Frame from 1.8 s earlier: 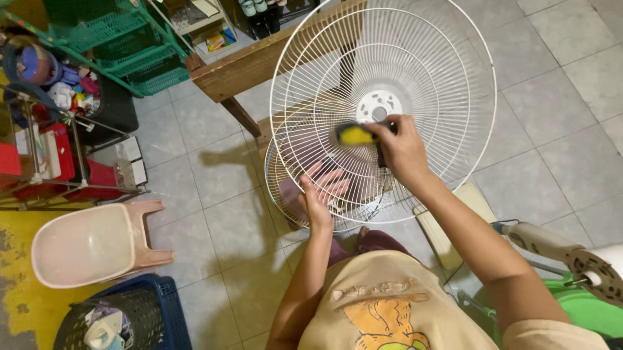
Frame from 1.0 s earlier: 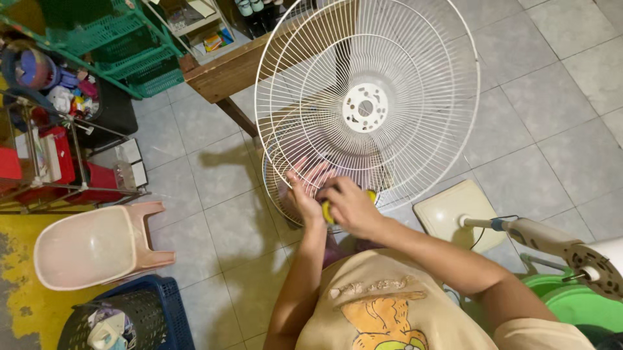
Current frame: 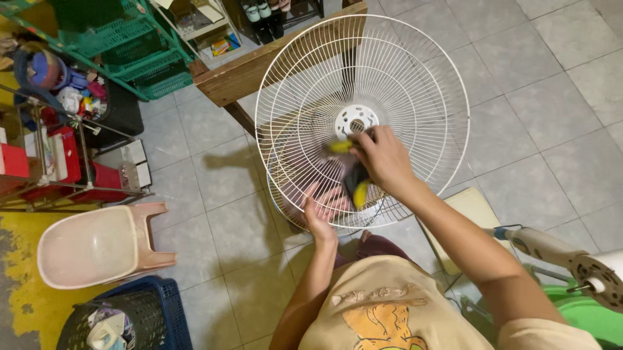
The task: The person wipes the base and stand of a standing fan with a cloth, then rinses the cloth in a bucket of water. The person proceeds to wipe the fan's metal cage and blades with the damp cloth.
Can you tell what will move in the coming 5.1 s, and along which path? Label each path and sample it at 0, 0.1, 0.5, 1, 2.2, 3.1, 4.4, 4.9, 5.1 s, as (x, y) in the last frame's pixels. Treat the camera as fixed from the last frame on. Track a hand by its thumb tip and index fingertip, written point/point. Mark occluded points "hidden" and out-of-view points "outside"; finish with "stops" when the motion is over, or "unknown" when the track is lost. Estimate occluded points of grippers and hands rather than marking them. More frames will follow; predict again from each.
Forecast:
white wire fan grille: (359, 122) (359, 121) (362, 122) (366, 119) (354, 112) (337, 102) (365, 126) (371, 136) (372, 137)
black and yellow cloth: (354, 170) (341, 152) (341, 160) (315, 197) (329, 199) (371, 189) (332, 191) (378, 141) (350, 154)
left hand: (309, 197)/(317, 182) (310, 198)/(317, 184) (306, 197)/(318, 185) (298, 191)/(315, 181) (285, 187)/(299, 169) (301, 187)/(295, 171) (301, 191)/(307, 176) (301, 197)/(309, 183) (299, 199)/(308, 185)
right hand: (349, 159)/(351, 141) (345, 166)/(341, 142) (349, 158)/(345, 150) (333, 211)/(318, 197) (339, 216)/(330, 206) (378, 202)/(370, 201) (347, 200)/(336, 191) (382, 146)/(382, 133) (365, 159)/(359, 149)

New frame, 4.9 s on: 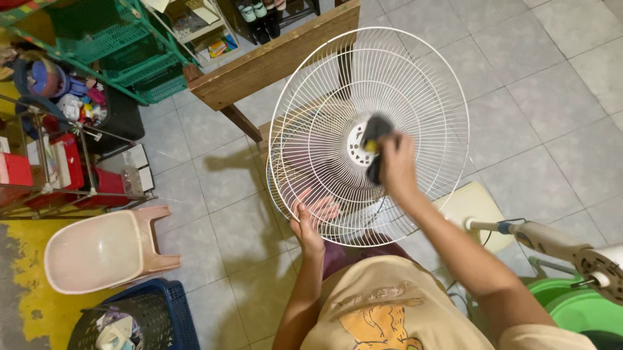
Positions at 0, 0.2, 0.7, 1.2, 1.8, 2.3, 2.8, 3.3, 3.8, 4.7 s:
white wire fan grille: (369, 139) (370, 140) (371, 142) (351, 141) (376, 147) (342, 146) (370, 147) (371, 142) (375, 178) (360, 187)
black and yellow cloth: (376, 144) (348, 158) (316, 171) (348, 192) (313, 195) (391, 169) (333, 213) (381, 184) (419, 150) (397, 137)
left hand: (299, 203)/(308, 188) (298, 205)/(307, 191) (306, 210)/(305, 191) (297, 210)/(295, 192) (294, 201)/(303, 192) (274, 205)/(286, 192) (310, 174)/(311, 169) (325, 163)/(318, 148) (347, 162)/(324, 163) (341, 163)/(332, 174)
right hand: (380, 149)/(380, 136) (364, 163)/(357, 153) (322, 166)/(312, 155) (363, 212)/(352, 189) (321, 201)/(308, 190) (401, 166)/(401, 155) (346, 232)/(335, 209) (376, 207)/(378, 190) (419, 170)/(421, 148) (404, 115)/(411, 111)

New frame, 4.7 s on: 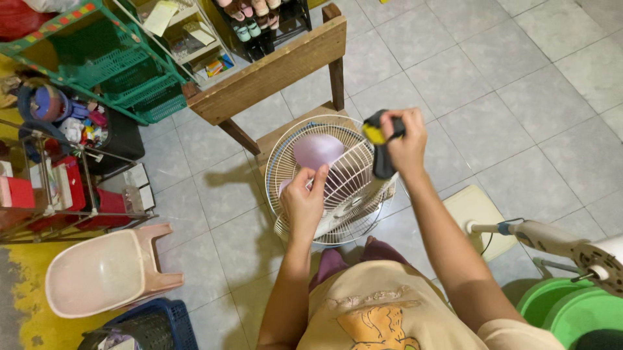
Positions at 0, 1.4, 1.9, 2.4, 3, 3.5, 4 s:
white wire fan grille: (346, 190) (355, 179) (358, 180) (358, 173) (360, 171) (361, 175) (349, 177)
black and yellow cloth: (380, 139) (401, 147) (410, 142) (398, 141) (365, 149) (369, 153) (395, 149)
left hand: (326, 167)/(318, 178) (325, 179)/(317, 190) (322, 180)/(317, 187) (336, 169)/(327, 179) (327, 179)/(319, 188) (328, 178)/(317, 187) (323, 182)/(311, 176)
right hand: (384, 117)/(391, 113) (400, 114)/(398, 111) (402, 110)/(407, 113) (390, 107)/(402, 109) (350, 145)/(367, 142) (362, 147)/(381, 144) (384, 116)/(391, 122)

